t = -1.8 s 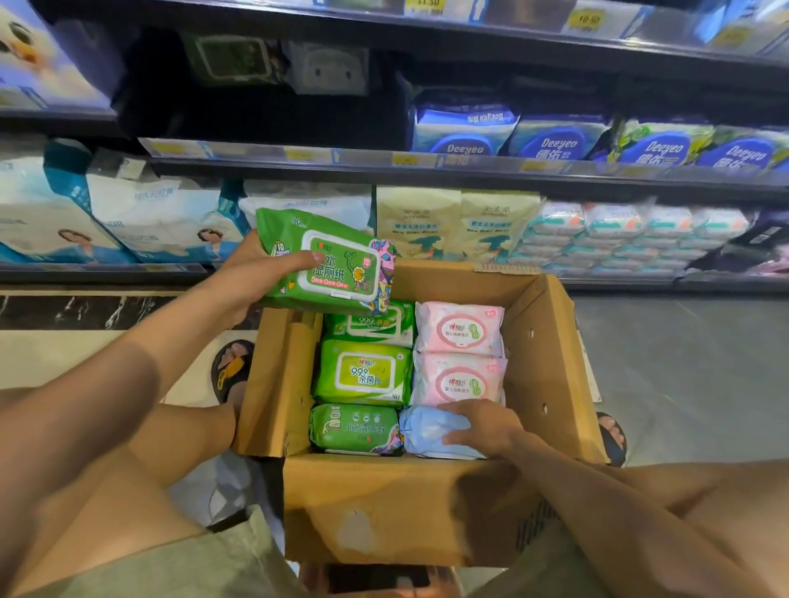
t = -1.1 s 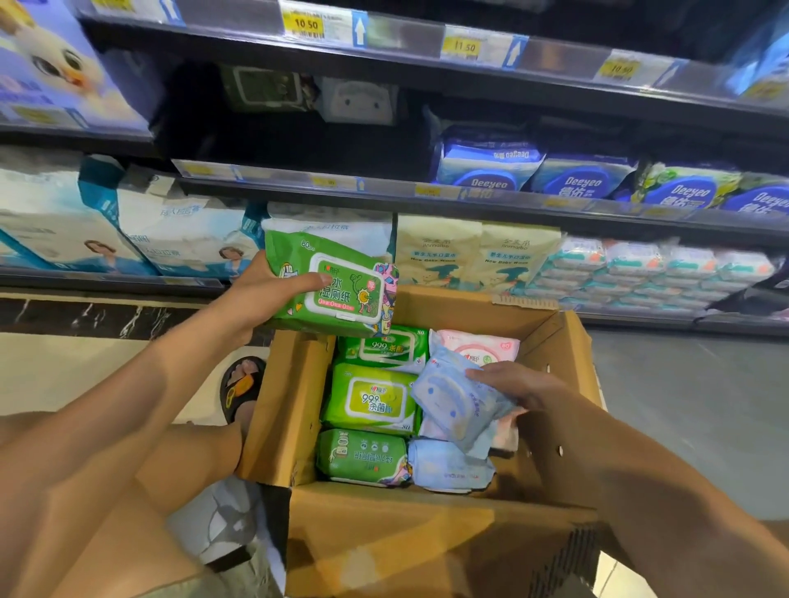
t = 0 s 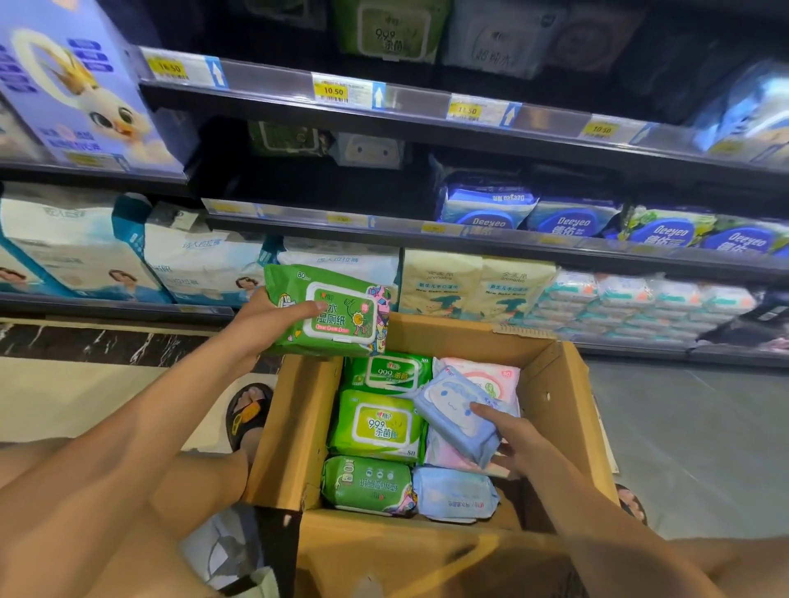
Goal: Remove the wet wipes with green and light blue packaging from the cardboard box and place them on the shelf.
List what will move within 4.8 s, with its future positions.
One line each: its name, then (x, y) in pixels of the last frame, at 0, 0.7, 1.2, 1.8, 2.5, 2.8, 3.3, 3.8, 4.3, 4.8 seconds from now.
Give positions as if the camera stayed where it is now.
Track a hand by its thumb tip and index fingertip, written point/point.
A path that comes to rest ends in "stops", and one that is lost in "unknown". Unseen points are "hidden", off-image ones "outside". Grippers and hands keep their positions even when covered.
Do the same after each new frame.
green wet wipes pack with colorful end: (328, 312) (275, 252) (239, 223) (249, 220) (242, 223) (248, 224) (249, 213) (265, 198) (268, 164) (276, 172)
light blue cartoon wet wipes pack: (462, 413) (429, 290) (390, 190) (373, 180) (372, 174) stops
left hand: (330, 304)/(313, 289) (268, 248)/(254, 228) (227, 214)/(216, 199) (235, 212)/(228, 198) (231, 216)/(221, 203) (232, 220)/(224, 204) (238, 212)/(218, 196) (232, 186)/(227, 190) (234, 176)/(220, 152) (247, 182)/(225, 174)
right hand: (469, 410)/(472, 417) (445, 288)/(454, 290) (393, 171)/(425, 186) (377, 188)/(407, 196) (374, 182)/(418, 164) (375, 189)/(411, 175) (337, 203)/(333, 217) (308, 207)/(311, 202) (297, 193)/(303, 178) (298, 195)/(311, 193)

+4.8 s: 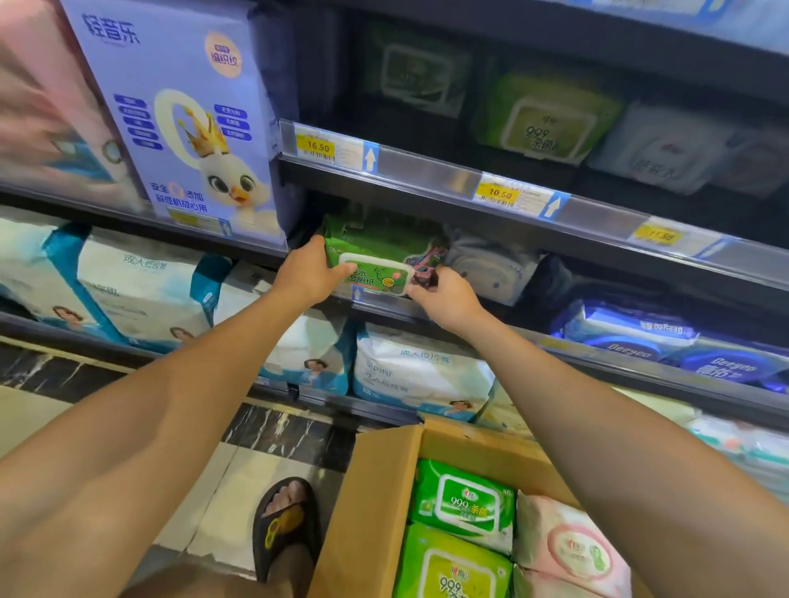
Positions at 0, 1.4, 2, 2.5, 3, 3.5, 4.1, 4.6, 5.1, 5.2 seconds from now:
left hand: (354, 266)/(329, 252) (383, 284)/(351, 255) (443, 372)/(438, 314) (503, 574)/(506, 486) outside outside outside outside outside outside/(578, 591)
right hand: (406, 287)/(416, 283) (394, 278)/(411, 270) (460, 382)/(467, 341) (548, 564)/(549, 505) outside outside outside outside outside (685, 584)/outside

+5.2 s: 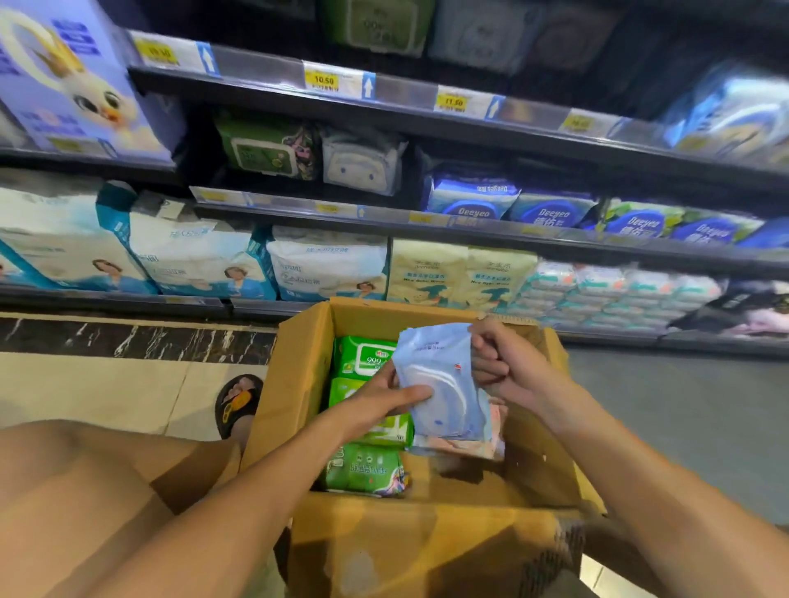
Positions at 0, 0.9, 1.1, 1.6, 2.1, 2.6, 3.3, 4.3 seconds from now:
light blue cartoon wet wipes pack: (440, 381) (351, 300) (362, 300) (338, 330) (300, 313) (311, 307) (318, 302) (322, 301)
green wet wipes pack with colorful end: (365, 471) (365, 471) (365, 471) (365, 471) (365, 471) (364, 467) (386, 468) (387, 463)
left hand: (435, 395)/(424, 368) (334, 309)/(333, 300) (269, 291)/(320, 306) (325, 329)/(326, 312) (298, 312)/(295, 293) (310, 304)/(306, 288) (318, 301)/(314, 287) (321, 299)/(315, 284)
right hand: (467, 334)/(482, 346) (379, 317)/(395, 299) (392, 308)/(397, 294) (371, 330)/(370, 316) (388, 473)/(386, 464) (370, 490)/(399, 458) (406, 488)/(424, 460) (407, 479)/(413, 443)

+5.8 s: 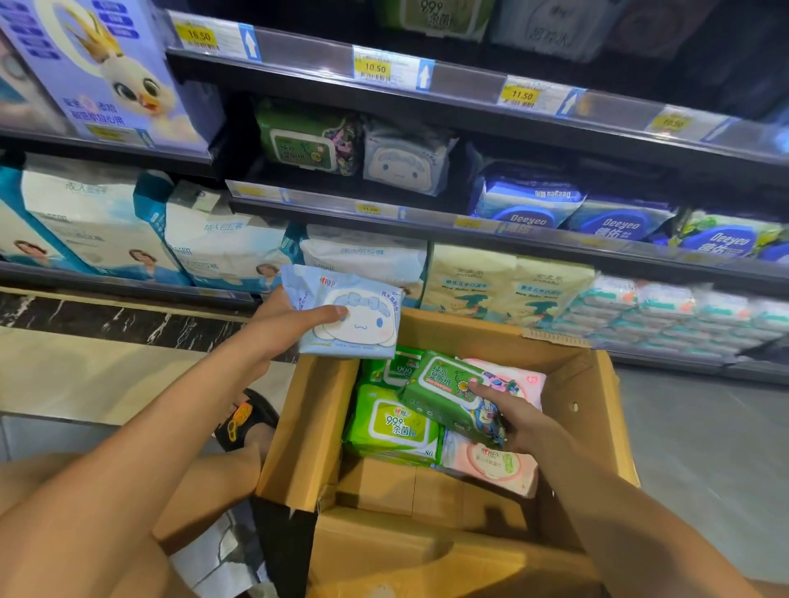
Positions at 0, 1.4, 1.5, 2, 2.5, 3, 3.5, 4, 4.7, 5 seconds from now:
light blue cartoon wet wipes pack: (346, 313) (193, 241) (197, 243) (208, 240) (210, 234) (211, 236) (213, 233) (273, 230) (393, 243) (408, 229)
green wet wipes pack with colorful end: (456, 397) (327, 187) (322, 177) (320, 146) (323, 158) (328, 167) (290, 159) stops
left hand: (350, 311)/(339, 293) (189, 227)/(180, 227) (197, 228)/(180, 229) (195, 226)/(183, 222) (204, 225)/(192, 217) (203, 227)/(189, 220) (207, 226)/(194, 220) (265, 226)/(254, 214) (360, 217)/(332, 217) (378, 219)/(360, 210)
right hand: (465, 389)/(462, 402) (344, 216)/(372, 161) (340, 210)/(370, 147) (348, 186)/(377, 127) (349, 195)/(376, 153) (355, 195)/(381, 190) (324, 188)/(346, 182) (359, 201)/(347, 217) (445, 253)/(446, 241) (460, 243)/(476, 216)

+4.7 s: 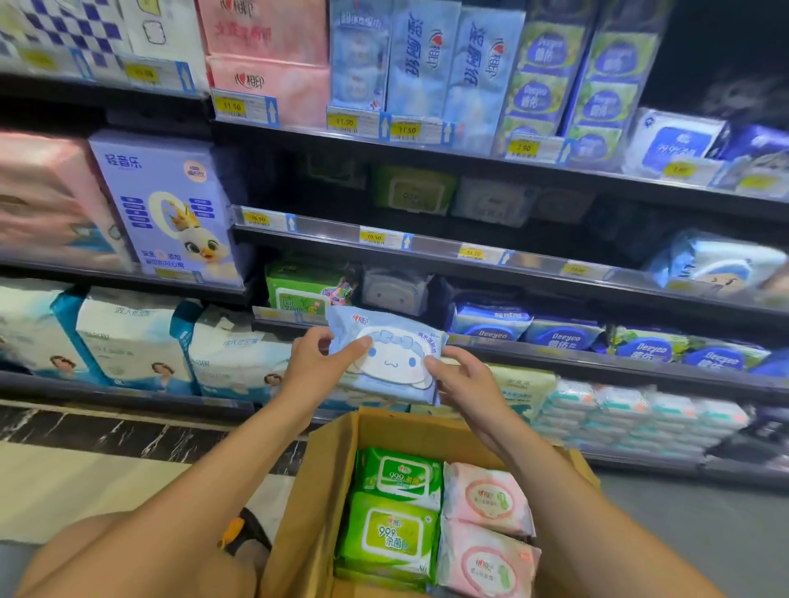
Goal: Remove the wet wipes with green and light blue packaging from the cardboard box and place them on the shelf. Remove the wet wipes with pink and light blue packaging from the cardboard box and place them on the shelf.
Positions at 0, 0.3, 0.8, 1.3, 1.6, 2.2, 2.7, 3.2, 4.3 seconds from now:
light blue cartoon wet wipes pack: (387, 354) (398, 344) (398, 312) stops
left hand: (363, 336)/(342, 335) (377, 337)/(362, 330) (376, 332)/(361, 302) (368, 322)/(362, 293) (374, 323)/(362, 310) (368, 321)/(373, 307) (368, 348)/(362, 314) (411, 455)/(421, 409) (424, 555)/(440, 520)
right hand: (426, 361)/(427, 352) (436, 353)/(447, 334) (428, 336)/(438, 309) (426, 339)/(434, 312) (418, 331)/(433, 304) (406, 329)/(413, 312) (428, 355)/(434, 327) (484, 448)/(483, 416) outside/(490, 519)

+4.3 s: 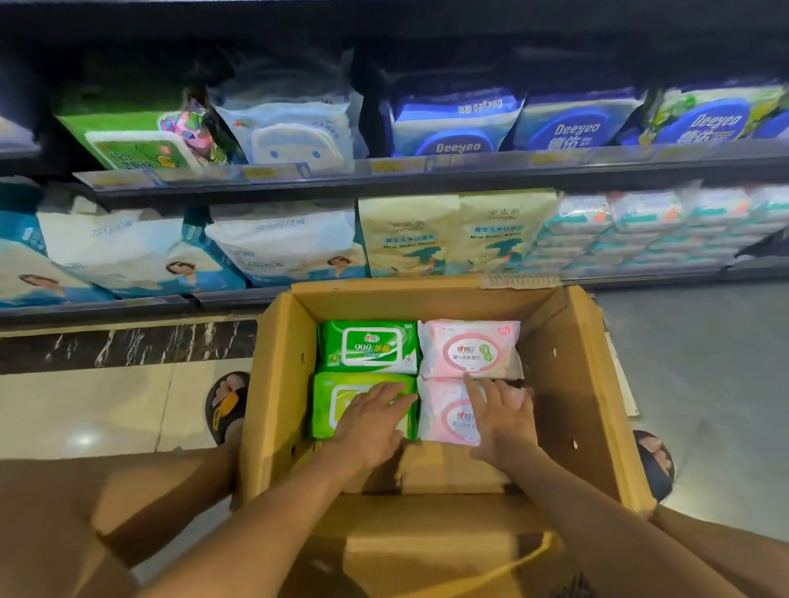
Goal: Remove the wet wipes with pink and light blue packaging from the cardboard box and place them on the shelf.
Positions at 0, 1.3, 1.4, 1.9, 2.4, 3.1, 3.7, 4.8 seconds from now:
pink wet wipes pack: (466, 413) (468, 357) (469, 356) (486, 386) (491, 436) (499, 441) (495, 424) (481, 405)
pink wet wipes pack: (470, 349) (470, 349) (470, 349) (470, 349) (470, 350) (471, 345) (358, 379) (359, 387)
left hand: (395, 426)/(413, 387) (363, 403)/(316, 365) (366, 403)/(321, 363) (398, 385)/(381, 337) (450, 378)/(452, 315) (452, 373)/(459, 324) (344, 413)/(343, 342) (354, 382)/(327, 390)
right hand: (467, 450)/(471, 374) (461, 398)/(480, 327) (461, 398)/(480, 327) (473, 427)/(492, 350) (484, 464)/(496, 392) (502, 473)/(505, 398) (498, 472)/(505, 391) (474, 407)/(503, 418)

